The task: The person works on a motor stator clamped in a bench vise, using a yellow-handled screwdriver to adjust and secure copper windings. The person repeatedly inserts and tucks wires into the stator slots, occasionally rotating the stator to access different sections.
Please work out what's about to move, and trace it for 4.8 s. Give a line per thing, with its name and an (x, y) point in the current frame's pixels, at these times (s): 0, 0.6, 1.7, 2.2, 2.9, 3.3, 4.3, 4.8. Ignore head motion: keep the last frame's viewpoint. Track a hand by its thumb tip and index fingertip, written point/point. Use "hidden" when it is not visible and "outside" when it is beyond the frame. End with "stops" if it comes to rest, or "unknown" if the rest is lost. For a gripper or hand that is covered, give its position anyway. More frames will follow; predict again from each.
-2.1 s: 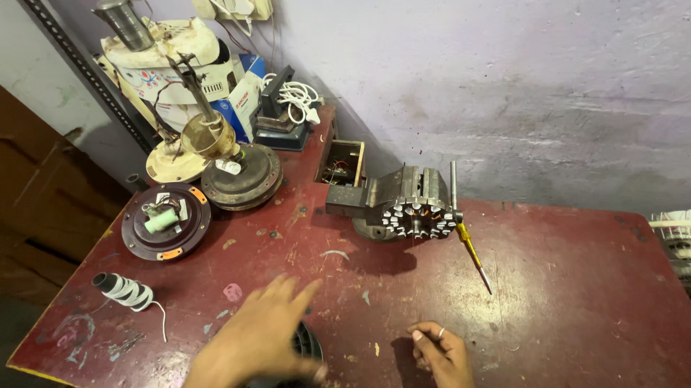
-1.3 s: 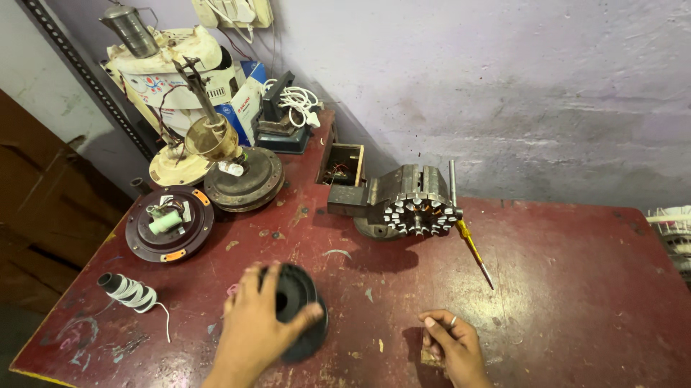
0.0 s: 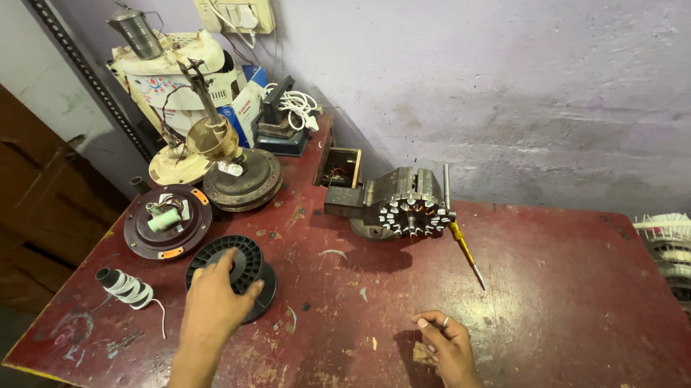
black plastic wire spool: (232, 278) (225, 284) (233, 311) stops
thin copper wire strand: hidden hidden hidden hidden (389, 272) (398, 235) (402, 211) (404, 222)
left hand: (261, 283)/(234, 246) (258, 289)/(225, 251) (372, 248)/(367, 245) (396, 239)/(406, 237) (398, 245)/(406, 245) (390, 230)/(395, 230) (402, 210)/(402, 213) (401, 220)/(400, 200)
right hand: (422, 323)/(414, 322) (421, 325)/(414, 326) (410, 377)/(404, 364) (448, 337)/(435, 318) (406, 233)/(402, 217) (417, 214)/(416, 212) (411, 212)/(408, 197) (420, 211)/(414, 195)

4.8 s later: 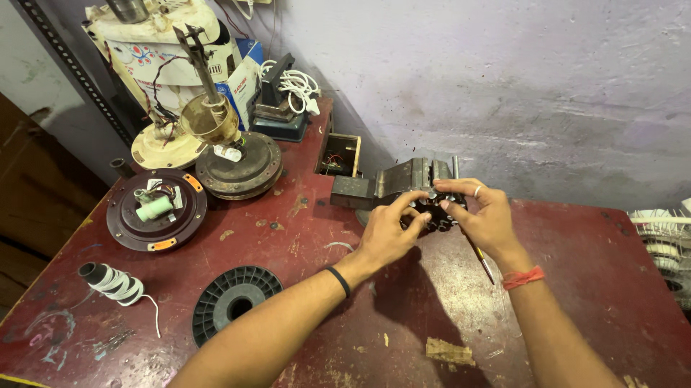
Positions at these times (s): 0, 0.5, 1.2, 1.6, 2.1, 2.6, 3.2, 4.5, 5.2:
thin copper wire strand: (429, 216) (427, 215) (423, 209) (422, 213) (430, 228) (433, 237) (430, 227) (436, 227) (440, 233)
left hand: (428, 214)/(426, 192) (425, 215)/(426, 199) (420, 212)/(421, 208) (420, 214)/(423, 209) (426, 228)/(431, 221) (431, 239)/(437, 233) (428, 224)/(431, 234) (434, 226)/(432, 238) (435, 231)/(439, 232)
right hand: (444, 204)/(438, 187) (452, 204)/(438, 183) (435, 200)/(428, 187) (433, 208)/(425, 188) (443, 209)/(430, 191) (435, 204)/(429, 190) (438, 207)/(428, 188) (457, 194)/(451, 182) (474, 272)/(471, 270)

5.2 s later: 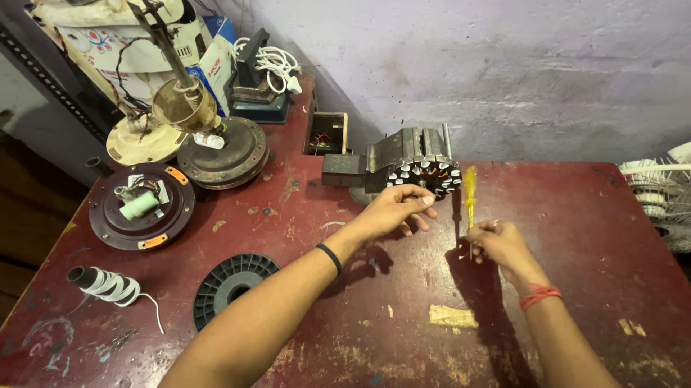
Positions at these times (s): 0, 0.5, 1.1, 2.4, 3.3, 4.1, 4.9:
yellow-handled screwdriver: (471, 209) (530, 146) (489, 130) (502, 138) (505, 185) (495, 219) (499, 218)
thin copper wire strand: (433, 199) (425, 197) (424, 196) (423, 194) (424, 189) (422, 189) (427, 194)
left hand: (427, 198)/(432, 199) (422, 193)/(425, 204) (423, 193)/(423, 208) (421, 191)/(420, 206) (418, 188)/(420, 190) (417, 188)/(424, 195) (423, 194)/(430, 201)
right hand: (469, 235)/(466, 234) (458, 162)/(459, 160) (437, 156)/(440, 153) (443, 158)/(446, 154) (443, 177)/(447, 173) (447, 187)/(449, 180) (449, 184)/(447, 182)

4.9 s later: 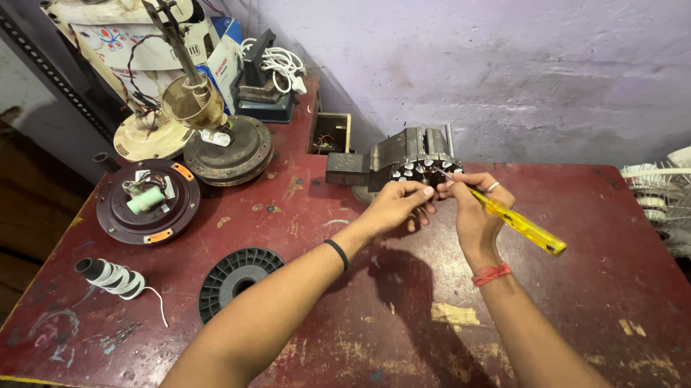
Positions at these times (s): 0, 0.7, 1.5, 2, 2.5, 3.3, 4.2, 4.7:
black plastic wire spool: (242, 287) (242, 287) (242, 287) (255, 300) (311, 318) stops
yellow-handled screwdriver: (505, 214) (558, 223) (484, 258) (492, 288) (501, 321) hidden hidden (466, 259)
left hand: (429, 191)/(435, 197) (430, 192)/(435, 196) (394, 154)/(391, 149) (298, 246)/(271, 240) (401, 188)/(390, 161) (427, 175)/(422, 148) (421, 172)/(422, 156) (425, 176)/(423, 156)
right hand: (456, 181)/(454, 178) (495, 196)/(493, 197) (477, 218)/(483, 214) (436, 197)/(440, 186) (439, 190)/(437, 200) (426, 191)/(426, 192) (432, 187)/(434, 183) (467, 278)/(472, 272)

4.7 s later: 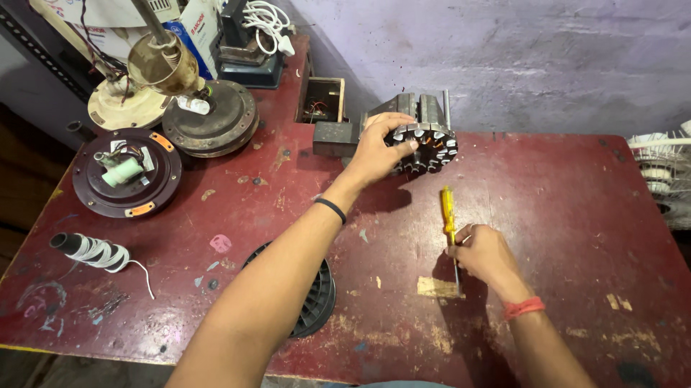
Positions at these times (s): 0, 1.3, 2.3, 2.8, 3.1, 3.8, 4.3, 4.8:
yellow-handled screwdriver: (450, 233) (474, 78) (465, 73) (465, 74) (465, 73) (465, 76) (484, 95) (493, 196)
right hand: (454, 253)/(459, 246) (444, 98)/(457, 102) (442, 98)/(456, 103) (441, 99)/(456, 104) (442, 100)/(458, 104) (443, 101)/(457, 106) (451, 111)/(463, 114) (484, 214)/(487, 215)

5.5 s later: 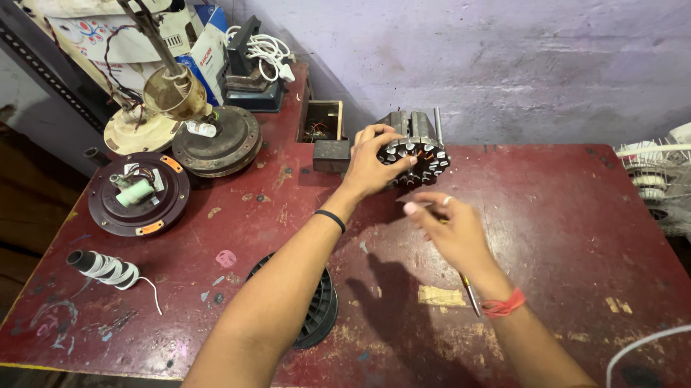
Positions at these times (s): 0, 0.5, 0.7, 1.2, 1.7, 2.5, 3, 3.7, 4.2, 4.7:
thin copper wire strand: (408, 202) (409, 258) (410, 262) (456, 252) (504, 163) (454, 170) (422, 185) (406, 183) (413, 177) (402, 173)
left hand: (413, 163)/(402, 142) (412, 163)/(401, 143) (410, 166)/(401, 142) (407, 162)/(410, 133) (403, 163)/(412, 152) (406, 161)/(427, 136) (397, 161)/(411, 132) (393, 161)/(412, 132) (390, 159)/(410, 123) (386, 157)/(400, 136)
right hand: (414, 211)/(413, 203) (410, 267)/(407, 256) (413, 272)/(408, 267) (467, 257)/(459, 256) (519, 173)/(510, 163) (467, 182)/(458, 173) (431, 197)/(423, 190) (408, 193)/(403, 190) (419, 191)/(415, 183) (409, 191)/(404, 187)

